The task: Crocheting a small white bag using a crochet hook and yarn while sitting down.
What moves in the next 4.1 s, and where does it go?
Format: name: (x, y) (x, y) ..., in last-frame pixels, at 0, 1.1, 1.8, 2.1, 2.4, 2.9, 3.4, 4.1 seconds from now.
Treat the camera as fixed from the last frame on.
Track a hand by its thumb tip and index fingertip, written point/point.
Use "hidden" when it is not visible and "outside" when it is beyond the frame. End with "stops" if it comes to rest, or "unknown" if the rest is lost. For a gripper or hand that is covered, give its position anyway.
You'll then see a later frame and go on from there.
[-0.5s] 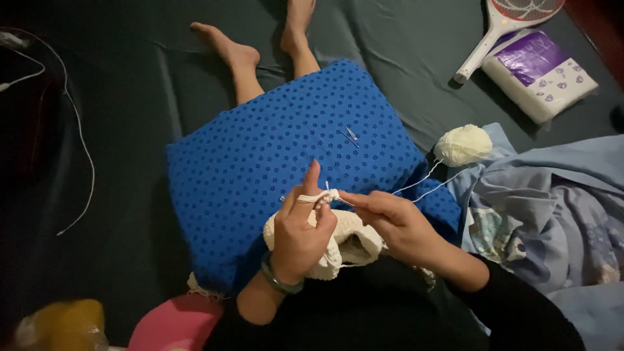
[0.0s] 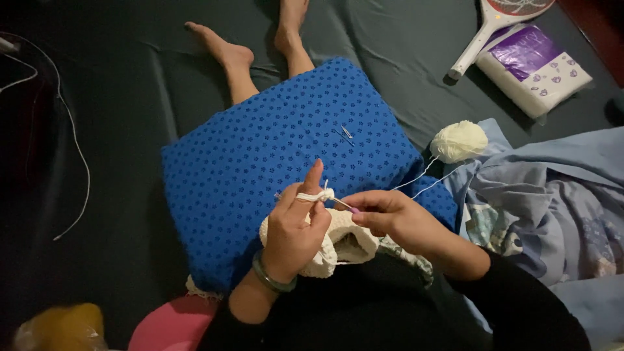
small white crocheted bag: (326, 240) (331, 241) (326, 225) (325, 229) (338, 233) (327, 235) (324, 240) (315, 255)
crochet hook with pink handle: (351, 209) (357, 198) (343, 176) (331, 177) (353, 179) (363, 187) (370, 197) (381, 221)
left hand: (317, 204)/(319, 168) (329, 206)/(327, 158) (316, 189)/(290, 137) (325, 185)/(285, 131) (341, 186)/(303, 147) (334, 191)/(324, 147) (335, 209)/(334, 150) (341, 231)/(350, 237)
right hand: (348, 221)/(333, 203) (365, 203)/(341, 176) (350, 181)/(331, 161) (354, 180)/(328, 172) (360, 185)/(346, 169) (367, 188)/(354, 182) (386, 198)/(367, 198) (392, 223)/(377, 220)

